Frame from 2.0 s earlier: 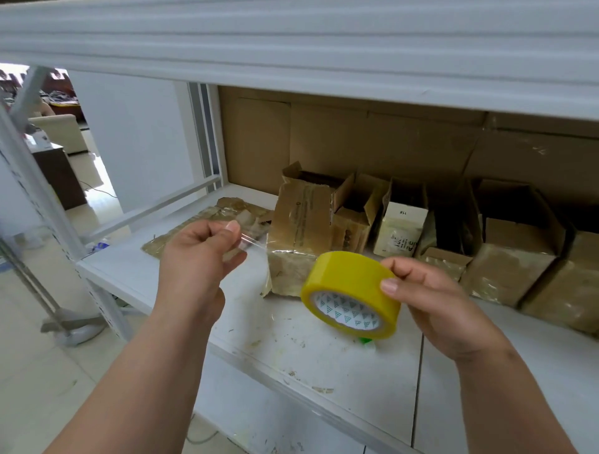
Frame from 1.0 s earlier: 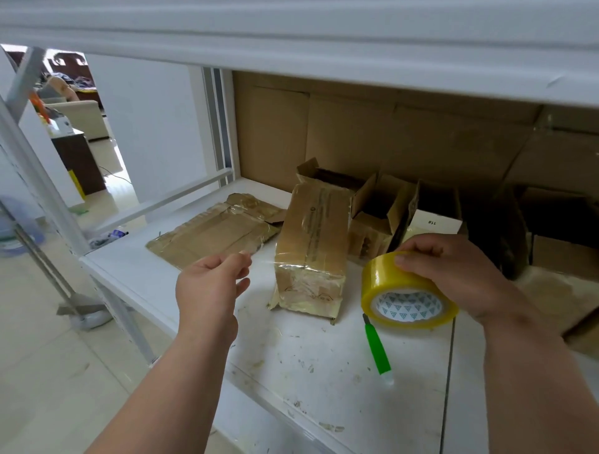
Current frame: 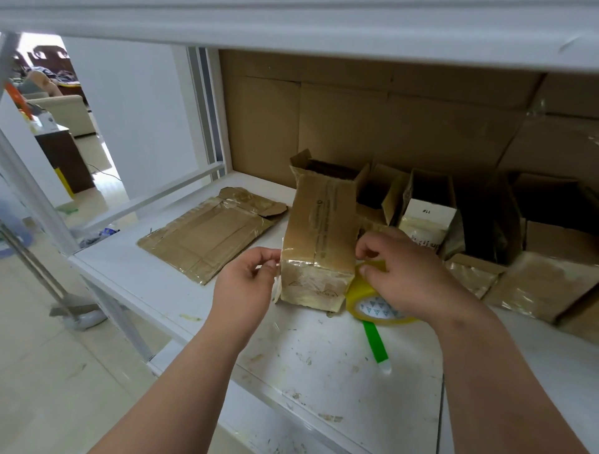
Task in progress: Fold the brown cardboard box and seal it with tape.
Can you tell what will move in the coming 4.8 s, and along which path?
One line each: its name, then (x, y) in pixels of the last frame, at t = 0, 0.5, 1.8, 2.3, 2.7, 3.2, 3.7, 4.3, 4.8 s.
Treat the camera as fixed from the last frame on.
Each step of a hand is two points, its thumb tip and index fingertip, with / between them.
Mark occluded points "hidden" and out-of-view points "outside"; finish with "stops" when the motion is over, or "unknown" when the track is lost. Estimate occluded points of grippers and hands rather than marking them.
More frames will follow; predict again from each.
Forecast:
brown cardboard box with printed logo: (319, 243) (317, 243) (323, 243) (322, 242) (322, 241) (307, 225) (293, 232) (276, 233) (279, 238)
yellow tape roll: (382, 295) (374, 299) (379, 304) (376, 303) (374, 307) (323, 312) (289, 318) (281, 337) (282, 337)
left hand: (271, 261)/(288, 257) (289, 258)/(286, 253) (294, 254)/(286, 260) (287, 256)/(289, 265) (285, 247)/(286, 259) (310, 277)/(263, 216) (279, 258)/(249, 204) (268, 251)/(219, 209) (268, 282)/(242, 242)
right hand: (356, 264)/(357, 261) (333, 271)/(355, 271) (348, 271)/(360, 276) (350, 272)/(354, 276) (343, 266)/(356, 275) (316, 300)/(314, 274) (297, 333)/(287, 317) (287, 323)/(274, 320) (290, 330)/(280, 323)

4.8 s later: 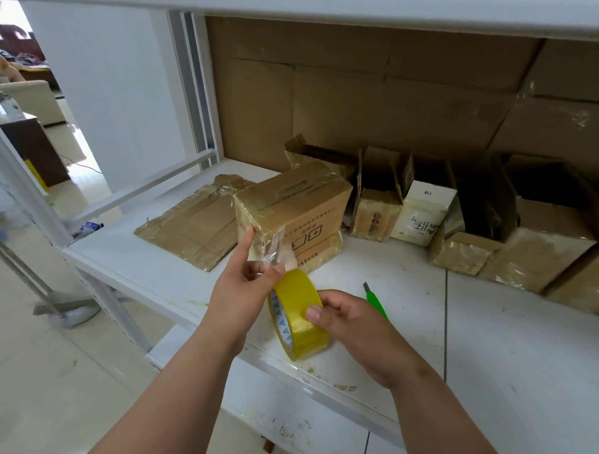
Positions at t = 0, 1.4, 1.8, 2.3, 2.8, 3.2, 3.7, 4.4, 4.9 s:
brown cardboard box with printed logo: (293, 219) (294, 212) (294, 212) (294, 212) (294, 212) (294, 212) (294, 212) (289, 215) (276, 232)
yellow tape roll: (299, 315) (299, 316) (299, 314) (298, 313) (300, 316) (300, 315) (291, 308) (313, 303) (343, 284)
green utility knife: (376, 304) (295, 263) (306, 261) (354, 287) (376, 279) (376, 279) (376, 279) (376, 279) hidden
left hand: (280, 263)/(251, 225) (279, 270)/(282, 272) (281, 269)/(285, 273) (281, 270)/(286, 274) (282, 270)/(288, 274) (284, 266)/(276, 258) (277, 252)/(277, 267) (268, 244)/(260, 204) (229, 245)/(243, 203)
right hand: (306, 307)/(295, 302) (292, 258)/(288, 257) (302, 256)/(297, 250) (357, 288)/(352, 275) (290, 267)/(288, 271) (290, 261)/(288, 269) (306, 259)/(299, 265) (323, 250)/(320, 255) (348, 227)/(346, 230)

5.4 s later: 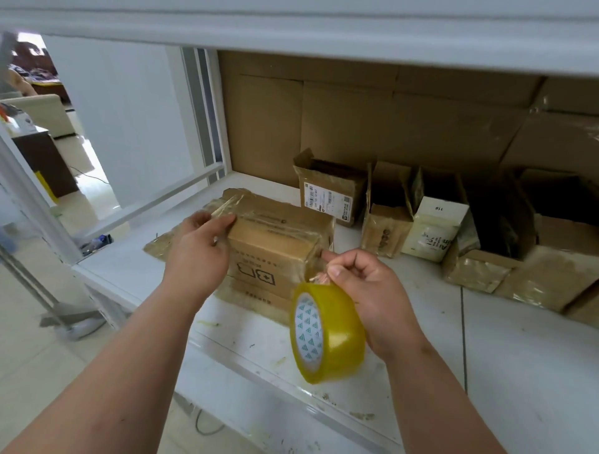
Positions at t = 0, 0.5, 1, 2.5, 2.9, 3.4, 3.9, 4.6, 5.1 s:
brown cardboard box with printed logo: (273, 256) (277, 256) (278, 254) (311, 271) stops
yellow tape roll: (327, 332) (333, 341) (347, 322) (383, 359) (372, 371) (325, 320) (370, 316) (428, 286) (406, 295)
left hand: (221, 233)/(236, 213) (246, 245)/(246, 201) (285, 238)/(241, 217) (301, 227)/(307, 227) (355, 290)/(345, 301) (269, 251)/(264, 277) (236, 240)/(242, 248) (232, 246)/(230, 254) (237, 267)/(238, 274)
right hand: (327, 269)/(323, 273) (330, 272)/(329, 278) (352, 261)/(354, 261) (368, 280)/(362, 282) (348, 284)/(348, 283) (362, 355)/(338, 322) (428, 317)/(375, 287) (429, 262)/(407, 245) (395, 258)/(385, 257)

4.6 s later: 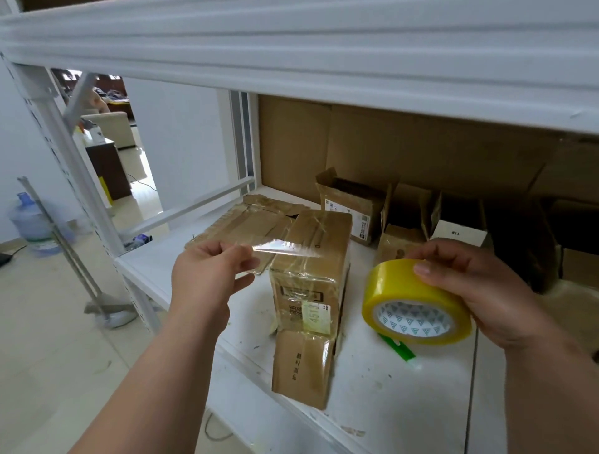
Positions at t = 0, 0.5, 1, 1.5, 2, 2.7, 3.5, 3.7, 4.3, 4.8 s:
brown cardboard box with printed logo: (312, 278) (312, 278) (312, 278) (303, 277) (298, 279) (297, 279) (285, 284) (290, 281) stops
yellow tape roll: (416, 302) (401, 312) (387, 315) (347, 329) (335, 328) (328, 329) (319, 329) (336, 330) (332, 324) (340, 330)
left hand: (244, 251)/(241, 257) (248, 271)/(248, 277) (274, 274)/(264, 276) (258, 287)/(271, 273) (260, 293)/(268, 284) (269, 281)/(270, 263) (258, 293)/(256, 275) (268, 275)/(260, 277) (307, 309)/(273, 258) (309, 305)/(272, 254)
right hand: (415, 278)/(403, 263) (391, 274)/(385, 273) (370, 277)/(365, 271) (320, 294)/(333, 310) (311, 294)/(333, 309) (302, 298)/(335, 312) (299, 308)/(313, 312) (305, 279)/(328, 312) (311, 319)/(309, 296) (322, 332)/(338, 314)

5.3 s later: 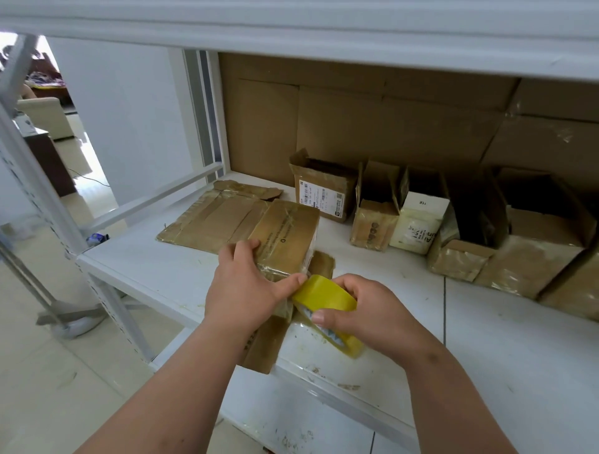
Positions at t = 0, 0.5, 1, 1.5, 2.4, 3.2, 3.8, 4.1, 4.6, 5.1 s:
brown cardboard box with printed logo: (283, 255) (297, 259) (299, 258) (301, 260) (308, 248) stops
yellow tape roll: (328, 315) (319, 323) (317, 331) (331, 341) (337, 337) (329, 334) (327, 334) (329, 331) (329, 331) (332, 337)
green utility knife: hidden (399, 315) (399, 315) (399, 315) (384, 293) (322, 284) (315, 283) (319, 278) (352, 299) hidden
left hand: (307, 274)/(257, 238) (297, 276)/(273, 236) (282, 268)/(278, 252) (276, 264)/(272, 248) (304, 292)/(272, 243) (295, 287)/(263, 265) (287, 292)/(259, 269) (289, 292)/(263, 270) (287, 292)/(268, 271) (288, 291)/(265, 266)
right hand: (309, 315)/(320, 297) (315, 315)/(311, 303) (329, 327)/(311, 315) (339, 331)/(318, 319) (389, 295)/(384, 288) (311, 278)/(315, 286) (302, 275)/(306, 287) (312, 272)/(317, 283) (353, 298)/(352, 294) (298, 293)/(303, 294)

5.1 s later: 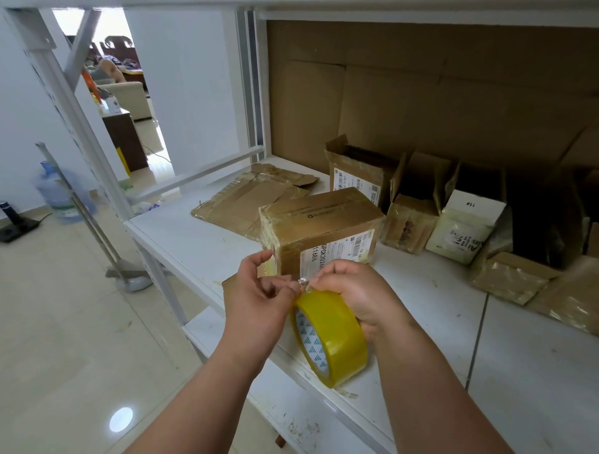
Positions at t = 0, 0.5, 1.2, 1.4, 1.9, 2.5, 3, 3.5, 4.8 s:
brown cardboard box with printed logo: (320, 236) (321, 237) (313, 247) (314, 243) (315, 238) (315, 238) (324, 239) (320, 246) (333, 280)
yellow tape roll: (328, 338) (328, 337) (329, 334) (329, 335) (332, 343) (355, 331) (473, 338) (477, 348) (477, 348)
left hand: (294, 282)/(274, 252) (302, 248)/(290, 222) (278, 261)/(284, 237) (267, 254)/(270, 230) (321, 285)/(321, 288) (333, 273)/(342, 283) (346, 257)/(343, 208) (318, 244)/(320, 208) (284, 267)/(313, 296)
right hand: (304, 285)/(310, 287) (313, 281)/(317, 285) (314, 280)/(316, 283) (314, 281)/(316, 284) (320, 286)/(319, 288) (343, 314)/(353, 286) (449, 356)/(433, 321) (372, 278)/(383, 238) (326, 369)/(354, 301)

